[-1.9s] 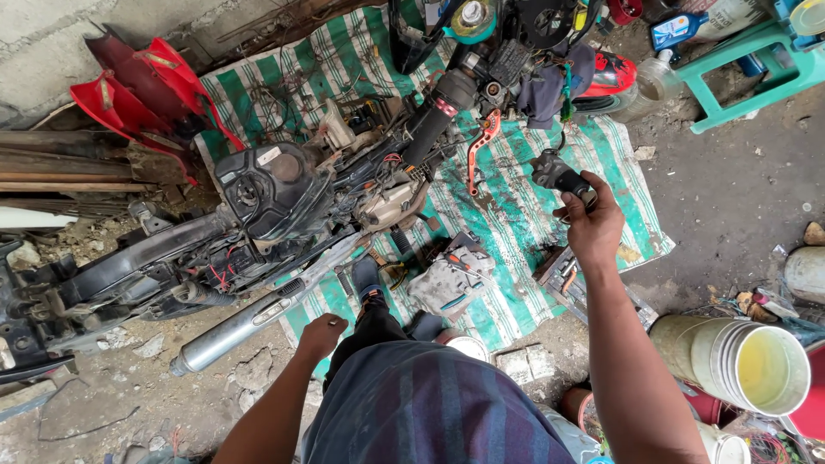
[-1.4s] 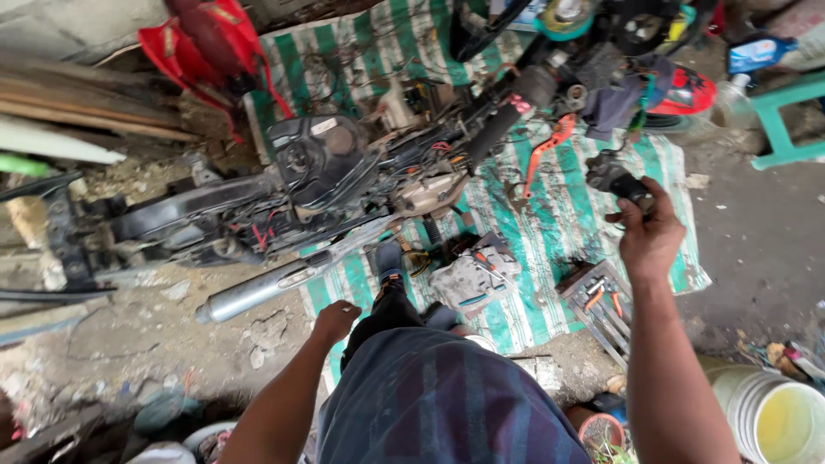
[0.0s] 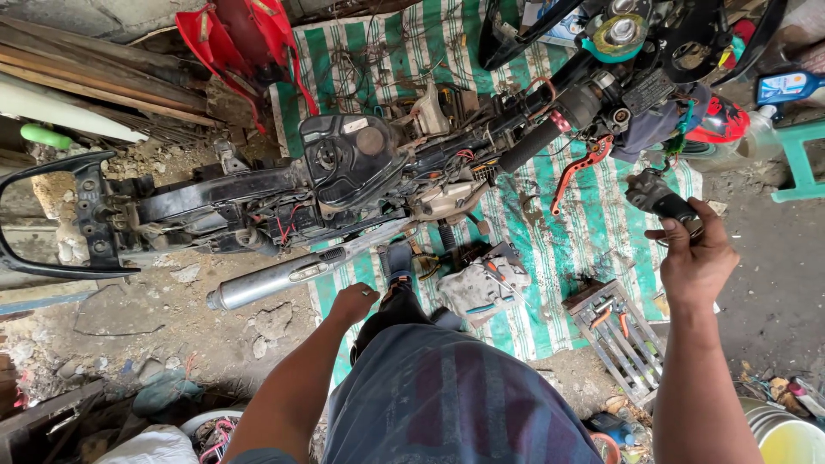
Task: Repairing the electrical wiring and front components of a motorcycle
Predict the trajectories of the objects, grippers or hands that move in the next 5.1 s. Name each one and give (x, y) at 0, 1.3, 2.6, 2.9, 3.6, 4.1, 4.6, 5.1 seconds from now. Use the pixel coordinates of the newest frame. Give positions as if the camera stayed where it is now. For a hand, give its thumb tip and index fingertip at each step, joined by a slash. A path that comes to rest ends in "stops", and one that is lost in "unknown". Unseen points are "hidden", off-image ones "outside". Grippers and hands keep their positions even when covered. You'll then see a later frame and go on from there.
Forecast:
black ignition switch: (659, 198) (655, 201) (651, 197) (654, 196) (660, 190) (659, 189) (682, 163) (711, 119)
small metal key with ring: (696, 231) (687, 235) hidden hidden hidden hidden hidden (737, 145)
left hand: (379, 290)/(375, 294) (369, 302)/(363, 302) (370, 304)/(363, 305) (369, 308)/(363, 311) (373, 307)/(362, 298) (462, 244)/(461, 220) (650, 171)/(698, 113) (686, 144)/(718, 109)
right hand: (666, 213)/(687, 201) (663, 213)/(681, 201) (661, 209)/(678, 198) (663, 209)/(682, 197) (674, 203)/(688, 187) (667, 203)/(685, 189) (687, 185)/(720, 165) (721, 135)/(745, 119)

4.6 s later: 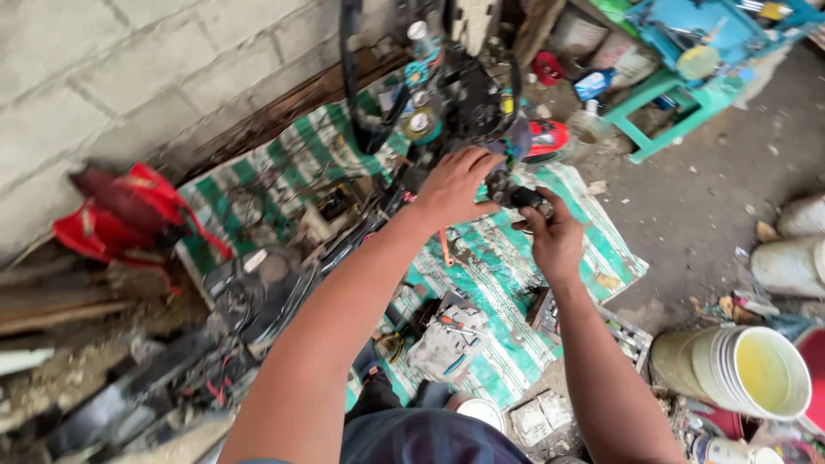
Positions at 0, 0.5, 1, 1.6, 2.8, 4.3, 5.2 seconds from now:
black ignition switch: (514, 195) (519, 154) (519, 157) (520, 155) (519, 151) (513, 146) (517, 157)
small metal key with ring: hidden (543, 167) (546, 164) (543, 163) (537, 155) (505, 229) hidden
left hand: (498, 208)/(503, 158) (516, 176)/(522, 145) (511, 178)/(518, 147) (513, 175)/(518, 148) (512, 172)/(522, 140) (514, 162)/(512, 123) (505, 167)/(506, 151)
right hand: (527, 209)/(540, 186) (529, 165)/(539, 148) (540, 166)/(542, 159) (541, 165)/(539, 161) (539, 155)/(544, 175) (508, 225)/(509, 226) (513, 140)/(522, 152)

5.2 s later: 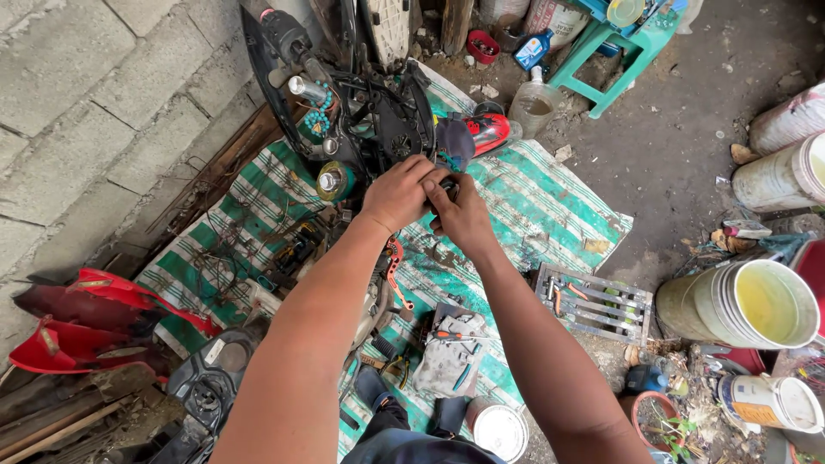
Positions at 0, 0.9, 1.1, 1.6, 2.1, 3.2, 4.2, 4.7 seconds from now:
black ignition switch: (445, 186) (446, 191) (446, 188) (445, 188) (448, 189) (444, 145) hidden hidden
left hand: (439, 195)/(434, 179) (437, 199)/(448, 176) (437, 198)/(447, 175) (438, 194)/(448, 171) (438, 192)/(450, 174) (334, 306)/(313, 284) (246, 319)/(233, 305) (256, 314)/(245, 308)
right hand: (428, 180)/(447, 181) (478, 205)/(479, 224) (474, 197)/(478, 217) (459, 185)/(463, 207) (467, 186)/(453, 206) (437, 148)/(439, 148) (438, 154)/(445, 154) (416, 135)/(424, 134)

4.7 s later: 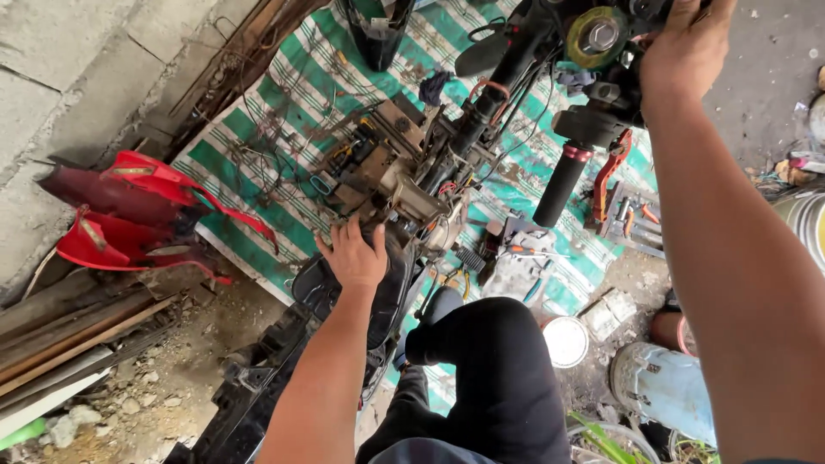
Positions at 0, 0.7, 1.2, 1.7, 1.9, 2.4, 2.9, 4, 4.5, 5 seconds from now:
black ignition switch: hidden hidden (675, 3) (667, 4) outside (740, 150) (683, 185) (666, 202) stops
left hand: (381, 223)/(357, 215) (379, 231)/(355, 224) (378, 225)/(355, 220) (376, 223)/(343, 215) (412, 269)/(377, 254) (416, 454)/(419, 458) (478, 356)/(459, 352) (466, 400)/(450, 396) (464, 415)/(447, 411) (462, 429)/(454, 416)
right hand: outside (693, 7)/(699, 2) outside outside outside (779, 152)/(750, 133) (721, 188)/(701, 171) (701, 203)/(681, 187) stops

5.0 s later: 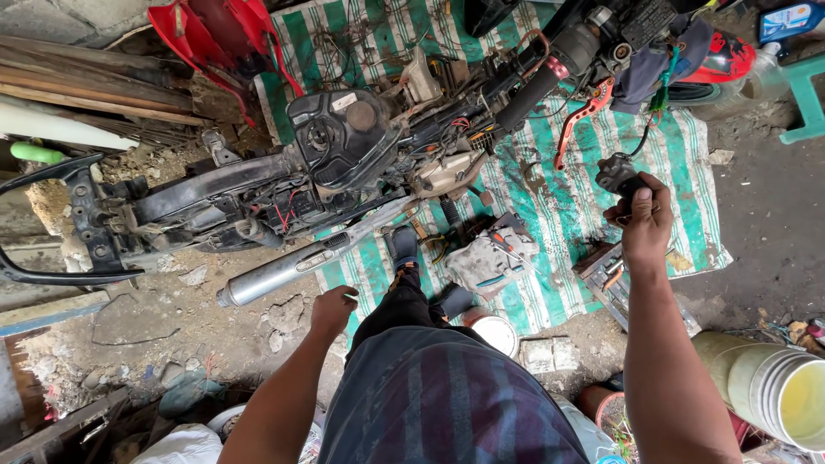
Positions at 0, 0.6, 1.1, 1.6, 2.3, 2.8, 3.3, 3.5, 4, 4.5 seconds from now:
black ignition switch: (621, 179) (619, 179) (614, 178) (615, 176) (637, 133) (602, 143) (595, 145) (597, 152) (598, 138) (602, 142)
left hand: (357, 304)/(358, 294) (366, 292)/(353, 268) (365, 289)/(360, 280) (411, 267)/(411, 255) (613, 155)/(652, 115) (598, 153)/(611, 130) (594, 157)/(608, 131) (594, 161)/(613, 132) (598, 148)/(611, 122) (608, 162)/(619, 126)
right hand: (648, 186)/(641, 173) (646, 185)/(639, 172) (636, 186)/(632, 173) (635, 185)/(634, 171) (646, 137)/(646, 125) (608, 160)/(624, 139) (599, 169)/(616, 152) (595, 175)/(638, 156) (481, 463)/outside (621, 341)/(622, 342)

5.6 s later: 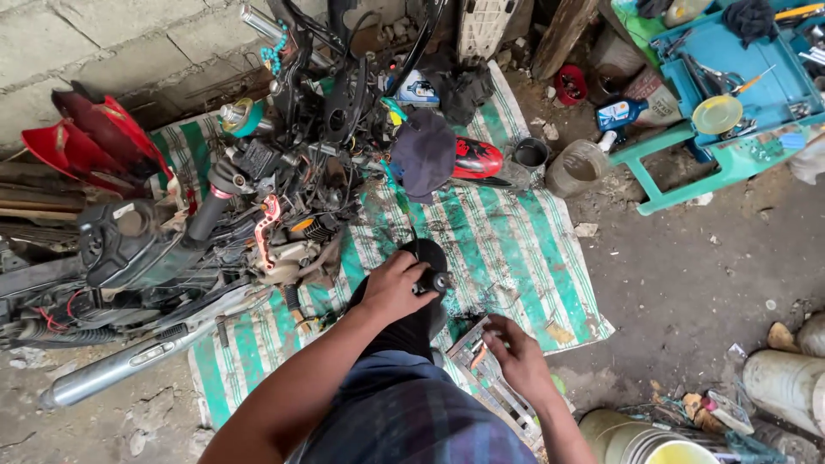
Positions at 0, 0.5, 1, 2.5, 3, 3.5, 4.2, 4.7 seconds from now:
black ignition switch: (431, 280) (481, 227) (456, 177) hidden hidden hidden (471, 157) (339, 262)
left hand: (436, 291)/(427, 261) (480, 243)/(473, 222) (464, 188)/(452, 168) unknown
right hand: (486, 334)/(485, 321) (491, 224)/(491, 216) (581, 145)/(573, 151) outside outside outside (471, 145)/(453, 147) (445, 175)/(429, 174)

